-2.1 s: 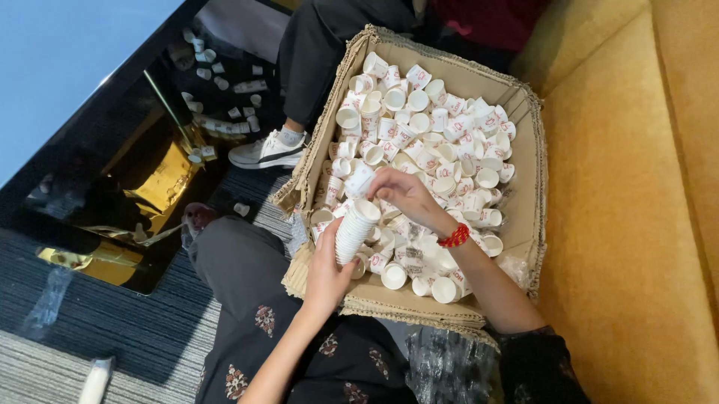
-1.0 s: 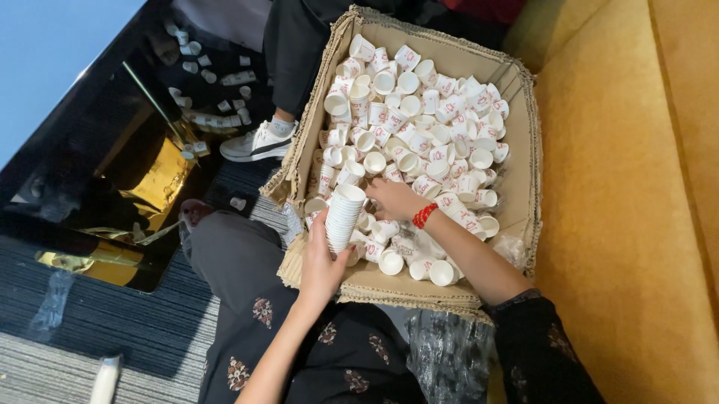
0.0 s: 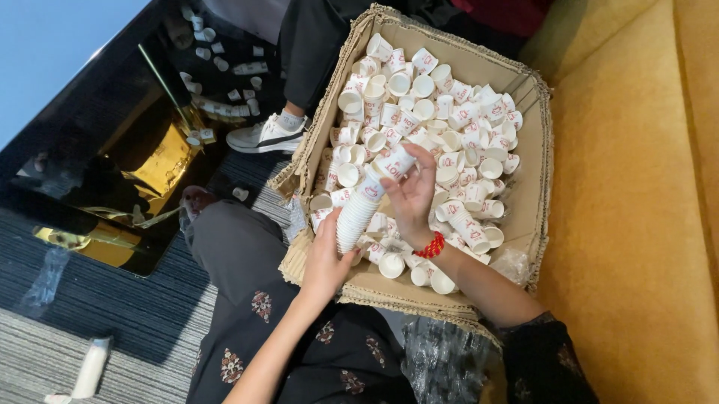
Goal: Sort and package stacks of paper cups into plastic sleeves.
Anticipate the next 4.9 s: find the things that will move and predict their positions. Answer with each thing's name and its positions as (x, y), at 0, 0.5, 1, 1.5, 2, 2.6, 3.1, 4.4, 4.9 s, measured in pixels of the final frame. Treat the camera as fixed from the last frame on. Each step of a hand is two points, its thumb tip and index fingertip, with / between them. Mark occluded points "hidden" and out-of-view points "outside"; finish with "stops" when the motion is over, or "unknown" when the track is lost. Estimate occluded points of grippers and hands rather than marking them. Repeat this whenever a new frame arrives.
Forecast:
tall stack of white paper cups: (356, 217) (358, 212) (357, 214) (363, 226) (339, 205) outside outside hidden outside
white paper cup with red print: (395, 162) (391, 157) (390, 164) (389, 200) hidden hidden hidden hidden hidden
left hand: (356, 250)/(339, 207) (356, 250)/(340, 208) (356, 250)/(340, 208) (354, 256)/(350, 214) (328, 222)/(291, 185) outside outside (269, 319)/(268, 300) (197, 253)/(184, 223)
right hand: (383, 178)/(409, 147) (396, 162)/(404, 138) (416, 149)/(383, 140) (374, 188)/(370, 184) (393, 162)/(378, 173) (92, 213)/(47, 169) (46, 204)/(13, 162) (404, 226)/(393, 212) (187, 207)/(172, 216)

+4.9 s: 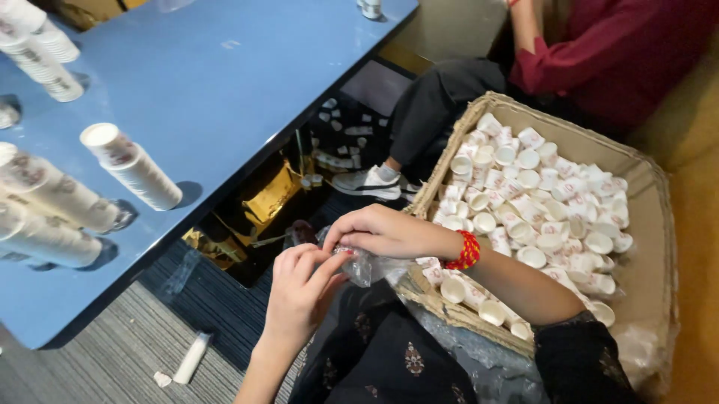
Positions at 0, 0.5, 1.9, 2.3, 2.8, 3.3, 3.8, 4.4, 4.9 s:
tall stack of white paper cups: (133, 167) (133, 167) (133, 167) (133, 167) (184, 156) (367, 318) (387, 367) (419, 334) (455, 347)
clear plastic sleeve: (368, 267) (286, 287) (180, 247) (118, 169) (205, 156) (381, 330) (385, 355) (412, 337) (441, 344)
left hand: (344, 280)/(346, 254) (224, 260)/(225, 240) (134, 223)/(136, 223) (133, 203)/(130, 212) (134, 199)/(136, 206) (319, 242)/(318, 244) (346, 254)/(349, 265) (352, 262)/(353, 267) (373, 277)/(375, 287)
right hand: (343, 241)/(329, 246) (235, 246)/(236, 239) (167, 178)/(169, 183) (183, 175)/(178, 177) (212, 195)/(196, 184) (352, 229)/(342, 230) (398, 282)/(372, 261) (384, 251)/(382, 257) (391, 260)/(389, 266)

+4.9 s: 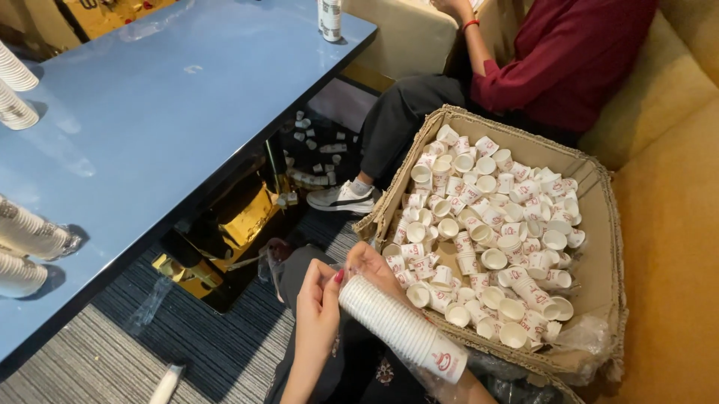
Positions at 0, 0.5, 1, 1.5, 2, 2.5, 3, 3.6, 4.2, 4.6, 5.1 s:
tall stack of white paper cups: (401, 328) (405, 328) (386, 332) (363, 335) (356, 330) (377, 331) (404, 339) (193, 285) outside outside outside
clear plastic sleeve: (401, 334) (405, 334) (386, 334) (363, 331) (356, 331) (377, 332) (404, 339) (194, 285) outside outside outside
left hand: (336, 276)/(337, 285) (345, 283)/(345, 286) (335, 278)/(344, 277) (335, 277)/(357, 295) (317, 273)/(335, 285) (330, 273)/(346, 292) (386, 350)/(374, 301) (223, 283)/(184, 283) (7, 274)/outside (123, 277)/(17, 327) (452, 296)/(450, 251)
right hand: (352, 259)/(351, 265) (349, 260)/(352, 269) (358, 254)/(357, 262) (367, 259)/(366, 264) (355, 279)/(344, 276) (365, 278)/(356, 275) (358, 302)/(347, 300) (282, 365)/(282, 324) (298, 352)/(293, 337) (412, 294)/(406, 272) (495, 226)/(502, 206)

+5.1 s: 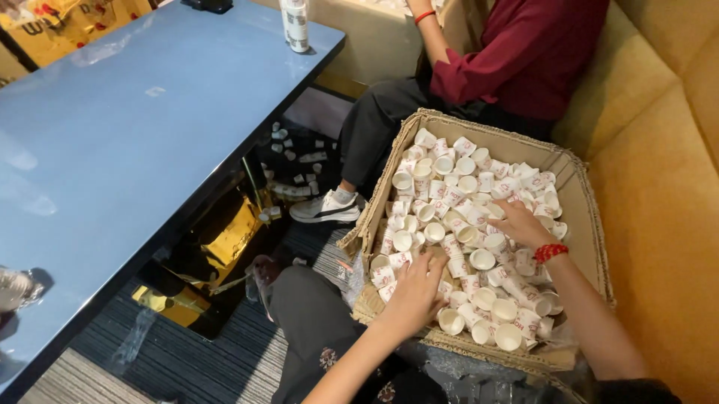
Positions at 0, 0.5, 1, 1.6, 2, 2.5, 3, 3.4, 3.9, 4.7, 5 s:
white paper cup with red print: hidden hidden hidden hidden hidden (426, 266) (433, 248) (432, 274) (429, 287) (410, 263) hidden
left hand: (449, 298)/(444, 252) (442, 329)/(429, 281) (428, 325)/(426, 310) (443, 334)/(422, 276) (449, 323)/(428, 262) (435, 308)/(438, 291) (439, 295)/(428, 280) (418, 289)/(404, 263) (417, 292)/(412, 265) (423, 296)/(407, 277) (424, 285)/(403, 262)
right hand: (487, 221)/(493, 201) (455, 148)/(455, 135) (414, 158)/(420, 160) (424, 197)/(424, 197) (440, 246)/(428, 226) (448, 282)/(423, 273) (433, 263)/(437, 240) (429, 286)/(420, 259) (426, 294)/(404, 276) (410, 280)/(398, 249) (415, 271)/(420, 276)

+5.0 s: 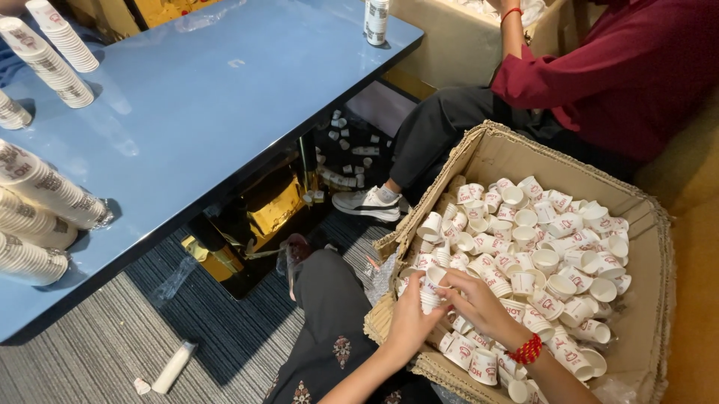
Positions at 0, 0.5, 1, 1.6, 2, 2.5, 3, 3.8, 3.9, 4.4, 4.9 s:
short stack of white paper cups: (431, 294) (435, 301) (439, 312) (451, 308) (440, 309) (440, 307) (440, 308) (444, 309) (441, 308) (440, 308) (448, 316)
white paper cup with red print: hidden hidden hidden hidden hidden hidden hidden (473, 319) (474, 313) (466, 298) (463, 302)
left hand: (449, 305)/(431, 277) (450, 306)/(430, 282) (452, 321)/(434, 292) (457, 328)/(446, 289) (457, 323)/(442, 286) (454, 317)/(438, 292) (450, 319)/(436, 299) (453, 319)/(440, 287) (451, 317)/(440, 290) (451, 315)/(437, 277) (459, 331)/(450, 291)
right hand: (442, 288)/(446, 295) (443, 296)/(436, 274) (451, 310)/(436, 285) (459, 277)/(451, 284) (439, 288)/(427, 274) (449, 301)/(441, 275) (450, 316)/(437, 295) (448, 294)/(436, 285) (451, 288)/(440, 281) (466, 264)/(457, 267) (457, 273)/(454, 272)

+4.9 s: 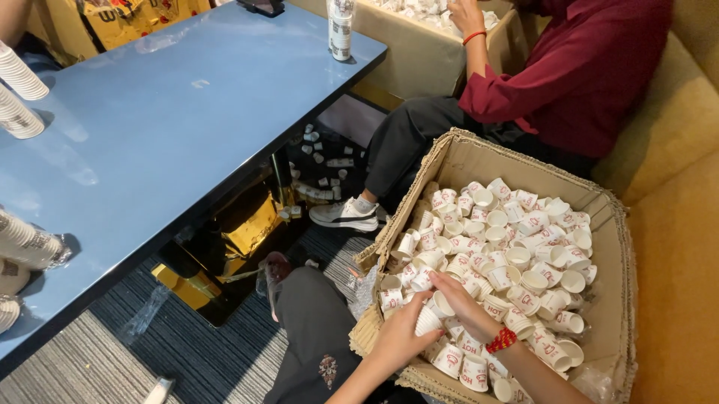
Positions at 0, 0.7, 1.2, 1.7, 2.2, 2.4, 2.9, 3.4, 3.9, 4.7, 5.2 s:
short stack of white paper cups: (428, 320) (431, 321) (415, 307) (425, 316) (416, 308) (420, 312) (421, 314) (432, 315) (432, 311) (416, 308) (416, 305)
few nested white paper cups: hidden hidden hidden hidden (457, 298) (463, 305) (456, 319) (471, 303) hidden hidden hidden
left hand: (439, 334)/(429, 295) (444, 335)/(440, 299) (429, 317)/(406, 272) (436, 335)/(417, 288) (431, 326)/(409, 286) (430, 324)/(405, 274) (433, 332)/(428, 286) (436, 339)/(439, 292) (432, 340)/(438, 283) (425, 332)/(415, 273) (428, 328)/(418, 273)
right hand: (434, 276)/(432, 275) (429, 285)/(423, 285) (426, 287)/(421, 305) (438, 315)/(417, 290) (442, 283)/(444, 286) (447, 288)/(447, 294) (436, 308)/(424, 300) (456, 283)/(450, 291) (437, 269)/(435, 264) (425, 283)/(408, 276) (425, 323)/(416, 305)

